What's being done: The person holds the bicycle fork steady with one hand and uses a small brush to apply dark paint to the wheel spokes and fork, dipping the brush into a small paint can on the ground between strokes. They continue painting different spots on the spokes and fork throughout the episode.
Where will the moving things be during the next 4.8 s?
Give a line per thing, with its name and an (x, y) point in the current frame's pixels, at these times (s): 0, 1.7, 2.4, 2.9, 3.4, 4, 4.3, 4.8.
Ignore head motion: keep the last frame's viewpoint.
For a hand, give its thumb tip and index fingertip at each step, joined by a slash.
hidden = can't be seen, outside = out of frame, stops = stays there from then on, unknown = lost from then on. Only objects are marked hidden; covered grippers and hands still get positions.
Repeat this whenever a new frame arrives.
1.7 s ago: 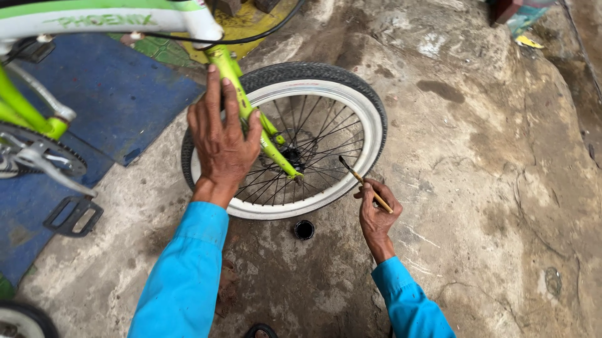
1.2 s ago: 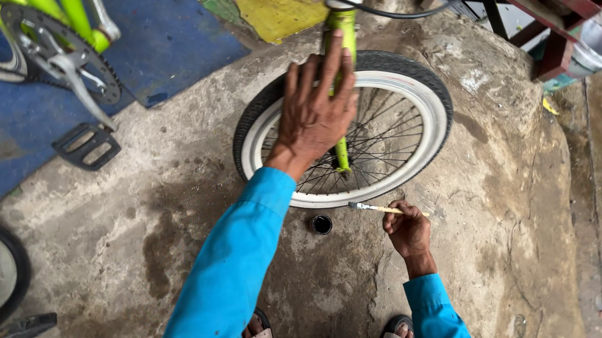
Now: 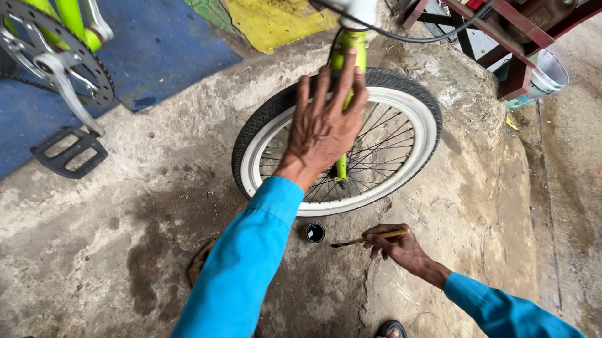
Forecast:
small wooden-handled paintbrush: (370, 238) (325, 258) (326, 251) (331, 257) (318, 267) (445, 232) (555, 242) (556, 259)
brown cloth rag: (199, 263) (199, 263) (199, 263) (199, 263) (205, 268) (369, 283) (377, 206) (383, 206)
left hand: (361, 108)/(357, 75) (314, 106)/(309, 65) unknown
right hand: (369, 237)/(362, 236) (323, 262)/(318, 257) (325, 254)/(319, 252) (334, 270)/(323, 259) (328, 299)/(312, 270) (446, 267)/(441, 246) (548, 290)/(547, 259) (554, 308)/(548, 279)

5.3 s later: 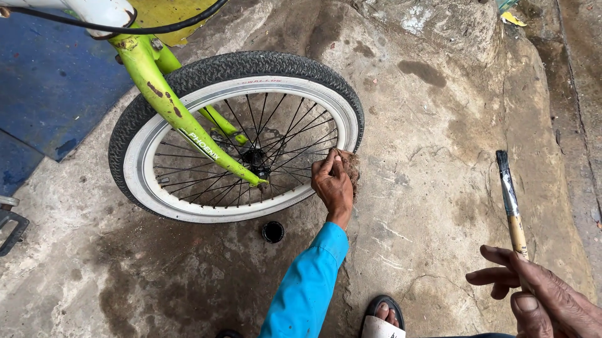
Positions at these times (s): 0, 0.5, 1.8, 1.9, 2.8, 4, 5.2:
small wooden-handled paintbrush: (515, 221) (505, 222) (492, 207) (490, 207) (475, 207) (472, 213) (446, 227)
brown cloth rag: (348, 171) (347, 168) (363, 213) (358, 221) (345, 197) (350, 165) (293, 328)
left hand: (338, 156)/(340, 146) (338, 157)/(339, 145) (337, 186)/(338, 190) (346, 200)/(335, 201) (336, 185)/(339, 188) (333, 145)/(337, 148) (315, 322)/(312, 305)
right hand: (517, 283)/(507, 247) (512, 287)/(501, 250) (501, 269)/(490, 240) (498, 269)/(489, 239) (488, 269)/(478, 243) (490, 273)/(478, 251) (454, 235)/(446, 219)

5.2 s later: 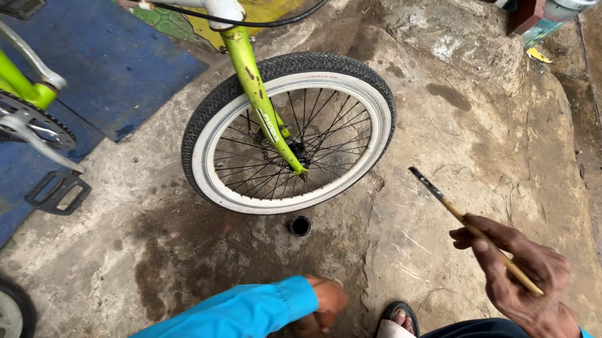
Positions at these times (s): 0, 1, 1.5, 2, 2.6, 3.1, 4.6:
small wooden-handled paintbrush: (473, 230) (340, 208) (335, 204) (334, 218) (326, 223) (326, 223) (353, 186)
brown cloth rag: (309, 326) (288, 306) stops
left hand: (329, 324)/(326, 309) (294, 151)/(280, 152) (285, 100)/(257, 105) (299, 90)/(282, 91) (298, 90)/(279, 93) (297, 90)/(279, 90) (260, 98)/(246, 100)
right hand: (480, 237)/(473, 223) (341, 213)/(334, 208) (331, 210)/(325, 205) (328, 221)/(326, 216) (317, 225)/(318, 219) (317, 224)/(318, 219) (355, 182)/(350, 178)

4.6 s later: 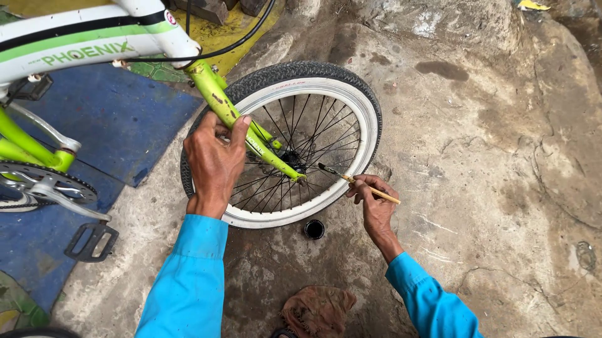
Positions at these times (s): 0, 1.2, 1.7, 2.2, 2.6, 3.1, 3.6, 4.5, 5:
small wooden-handled paintbrush: (358, 183) (343, 186) (349, 185) (353, 184) (350, 186) (363, 181) (368, 181) stops
right hand: (360, 178)/(354, 176) (340, 182)/(338, 180) (345, 179)/(341, 177) (349, 177)/(346, 177) (349, 176)/(347, 176) (358, 172)/(355, 173) (362, 171)/(360, 171) (369, 169)/(368, 168) (366, 171)/(367, 169)

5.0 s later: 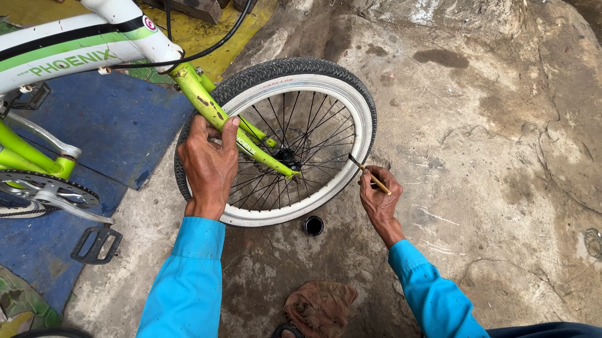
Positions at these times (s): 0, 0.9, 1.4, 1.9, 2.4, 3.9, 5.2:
small wooden-handled paintbrush: (370, 175) (371, 171) (376, 165) (371, 165) (371, 167) (355, 170) (353, 165)
right hand: (365, 165)/(365, 164) (366, 165)/(367, 163) (369, 161)/(371, 157) (367, 161)/(370, 158) (366, 162)/(369, 159) (348, 165)/(348, 159) (347, 161)/(345, 159)

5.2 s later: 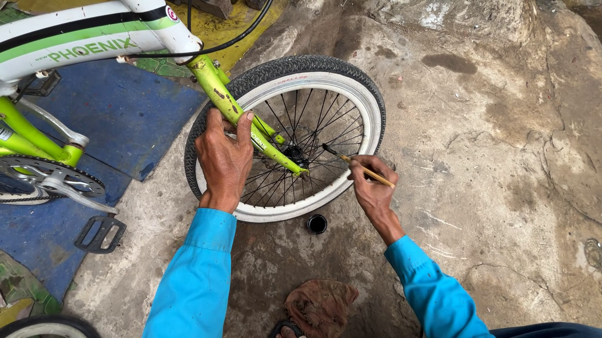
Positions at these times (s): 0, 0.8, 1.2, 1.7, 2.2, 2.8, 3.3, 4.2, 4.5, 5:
small wooden-handled paintbrush: (358, 165) (353, 153) (363, 168) (366, 171) (349, 184) (347, 184) (340, 185) (351, 184) (367, 176) (375, 173)
right hand: (353, 161)/(351, 159) (352, 150)/(349, 148) (359, 161)/(358, 157) (360, 162)/(360, 160) (342, 179)/(341, 176) (340, 177)/(339, 174) (335, 182)/(334, 179) (348, 174)/(346, 173) (361, 166)/(360, 164) (371, 161)/(370, 161)

